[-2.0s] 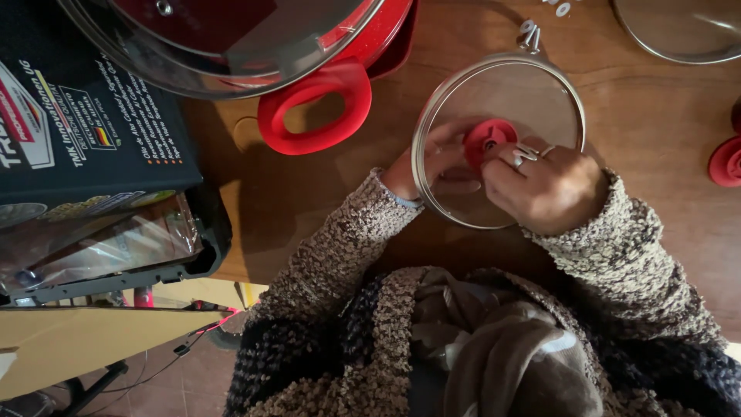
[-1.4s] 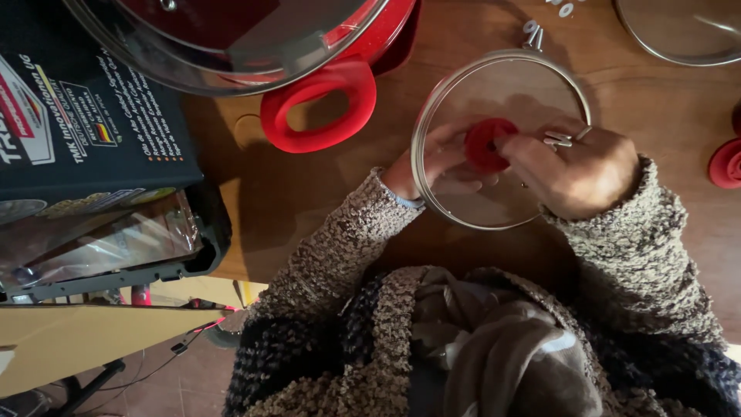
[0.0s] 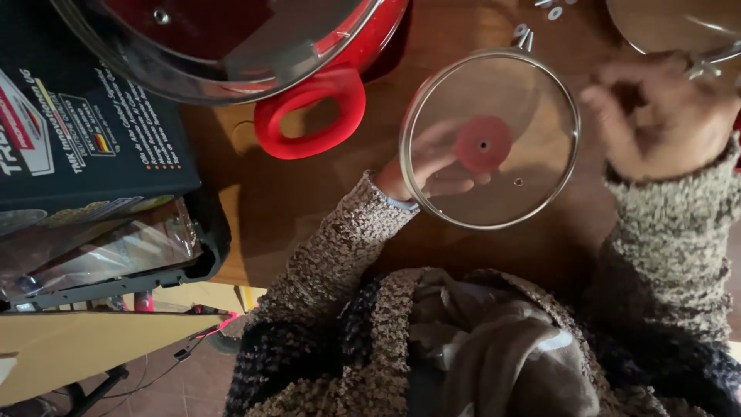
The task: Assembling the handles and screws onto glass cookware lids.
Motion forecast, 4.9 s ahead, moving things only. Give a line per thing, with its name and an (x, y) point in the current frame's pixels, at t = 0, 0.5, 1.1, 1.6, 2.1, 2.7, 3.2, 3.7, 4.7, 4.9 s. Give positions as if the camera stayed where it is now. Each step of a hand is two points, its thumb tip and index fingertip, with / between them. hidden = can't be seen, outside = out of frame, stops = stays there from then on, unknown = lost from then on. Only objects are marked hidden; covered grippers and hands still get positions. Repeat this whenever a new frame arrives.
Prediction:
small glass lid: (490, 139) (476, 130) (483, 132) (481, 132) (492, 135) (493, 136) (493, 134) stops
metal screw: (521, 42) (521, 42) hidden hidden (491, 146) (488, 144) hidden hidden hidden (487, 138)
left hand: (461, 149)/(477, 122) (450, 142)/(460, 113) (453, 146)/(465, 113) (452, 146)/(464, 114) (465, 145)/(479, 120) (464, 148)/(475, 120) (463, 145)/(474, 118) (462, 147)/(474, 116) (456, 146)/(470, 116) (455, 145)/(465, 114)
right hand: (593, 107)/(604, 88) (556, 71)/(555, 46) (538, 62)/(538, 49) (608, 73)/(621, 53) (507, 160)/(510, 136) (507, 158)/(501, 135) (505, 154)/(493, 141) (503, 153)/(491, 139) (495, 152)/(496, 134) (493, 153)/(498, 134)

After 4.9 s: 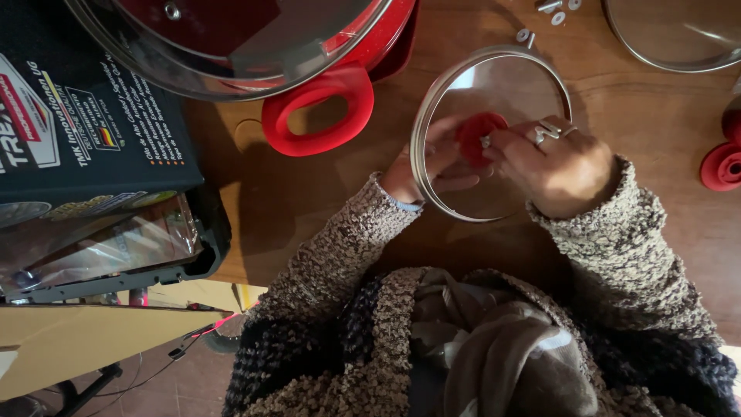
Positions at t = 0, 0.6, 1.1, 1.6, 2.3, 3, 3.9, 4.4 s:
left hand: (455, 149)/(464, 119) (455, 145)/(468, 120) (457, 147)/(467, 121) (459, 156)/(468, 123) (463, 152)/(476, 126) (463, 155)/(476, 128) (456, 160)/(460, 126) (457, 164)/(464, 134)

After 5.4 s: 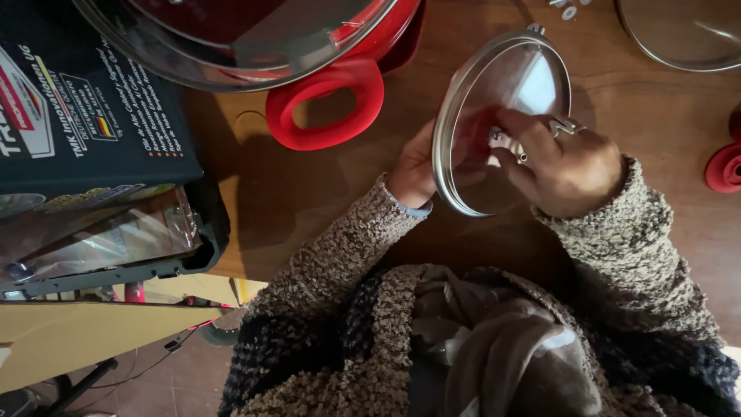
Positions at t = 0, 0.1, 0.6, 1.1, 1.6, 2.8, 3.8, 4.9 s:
red lid knob: (482, 131) (483, 129) (485, 125) (467, 124) (467, 125) (472, 125) stops
left hand: (461, 151)/(469, 115) (463, 156)/(469, 116) (465, 149)/(453, 93) (463, 153)/(452, 102) stops
right hand: (503, 153)/(505, 122) (511, 149)/(504, 129) (501, 146)/(499, 128) (502, 144)/(500, 121) (501, 133)/(508, 112) (495, 152)/(537, 109) (486, 152)/(515, 120) (487, 153)/(513, 117)

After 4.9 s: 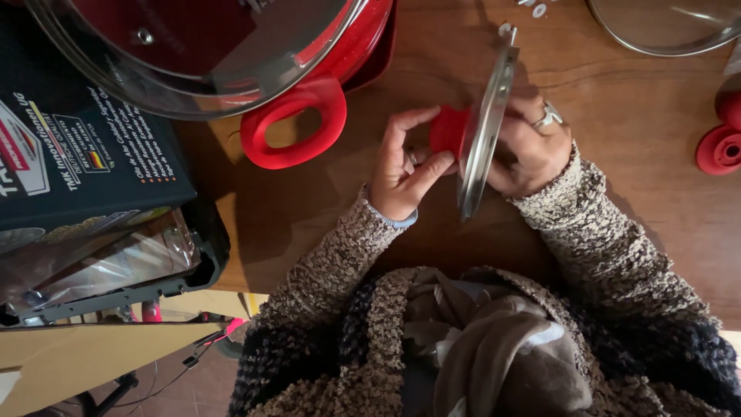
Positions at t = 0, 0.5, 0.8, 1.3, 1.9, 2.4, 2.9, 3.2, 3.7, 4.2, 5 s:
small glass lid: (486, 127) (486, 128) (486, 129) (487, 129) (487, 129) (487, 128) (499, 134) (492, 131) (501, 132) (507, 136) (500, 137)
red lid knob: (449, 131) (449, 131) (448, 132) (449, 130) (450, 131) (450, 130) (458, 136) (453, 131) (462, 134) (464, 139) (460, 140)
left hand: (447, 160)/(432, 111) (447, 159)/(434, 110) (447, 160)/(433, 112) (448, 157)/(433, 110) (451, 161)/(437, 115) (447, 160)/(433, 112) (454, 163)/(441, 122) (451, 160)/(437, 117) (454, 163)/(442, 122) (454, 161)/(451, 133) (446, 160)/(446, 113)
right hand: (463, 154)/(483, 117) (464, 154)/(488, 118) (465, 148)/(480, 120) (468, 146)/(496, 106) (475, 143)/(481, 120) (480, 144)/(482, 124) (482, 151)/(489, 136) (479, 142)/(482, 120) (476, 136)/(489, 116) (477, 159)/(472, 136) (491, 157)/(494, 145)

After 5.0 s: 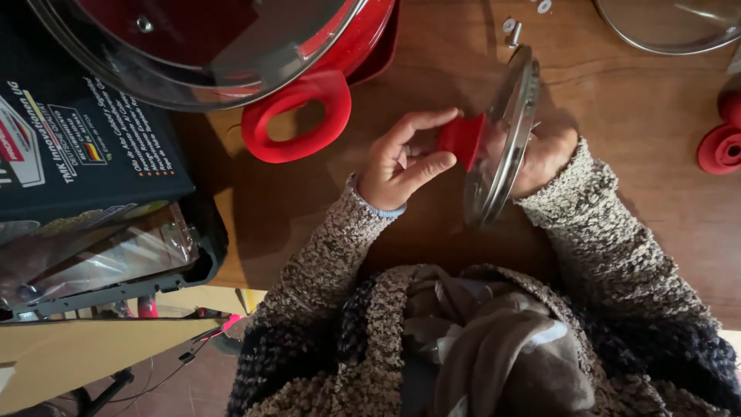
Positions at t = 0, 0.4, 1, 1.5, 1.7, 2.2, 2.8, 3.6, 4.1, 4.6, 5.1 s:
small glass lid: (501, 137) (501, 139) (517, 147) (500, 177) (484, 170) (487, 170) (487, 170) (486, 142) (481, 153) (544, 150) (521, 176)
red lid knob: (462, 140) (462, 142) (475, 158) (482, 177) (481, 172) (490, 176) (490, 176) (483, 145) (521, 159) (532, 154) (517, 174)
left hand: (447, 160)/(447, 112) (452, 168)/(448, 119) (471, 180)/(465, 134) (479, 182)/(481, 133) (479, 178)/(485, 130) (463, 170)/(458, 120) (433, 173)/(416, 127) (417, 135)/(406, 98) (408, 175)/(425, 105) (498, 177)/(505, 160) (500, 188)/(506, 171)
right hand: (492, 156)/(495, 144) (488, 163)/(494, 159) (492, 159)/(471, 148) (526, 168)/(498, 152) (561, 160)/(544, 140) (574, 149)/(573, 143) (574, 156)/(594, 158) (466, 159)/(485, 103) (501, 157)/(523, 131) (570, 140)/(551, 124) (542, 158)/(530, 146)

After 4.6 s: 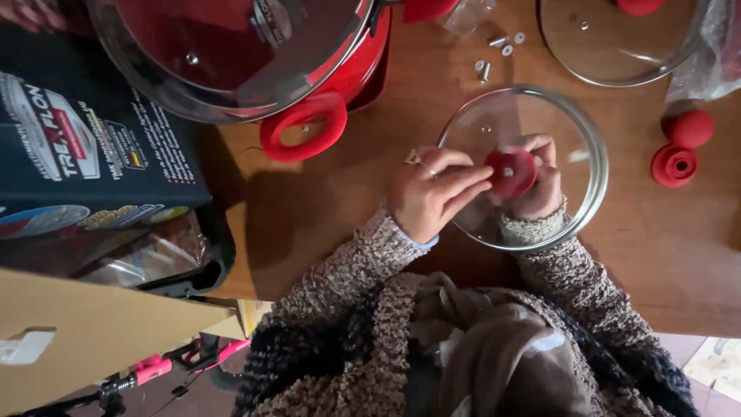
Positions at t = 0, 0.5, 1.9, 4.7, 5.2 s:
small glass lid: (521, 168) (502, 188) (520, 40) hidden hidden
red lid knob: (511, 171) (500, 191) (543, 36) hidden hidden
left hand: (482, 185)/(486, 168) (483, 195)/(488, 180) (429, 170)/(419, 138) (461, 145)/(457, 124) (433, 148)/(438, 130)
right hand: (542, 160)/(526, 148) (521, 179)/(510, 169) (538, 51)/(561, 13) unknown

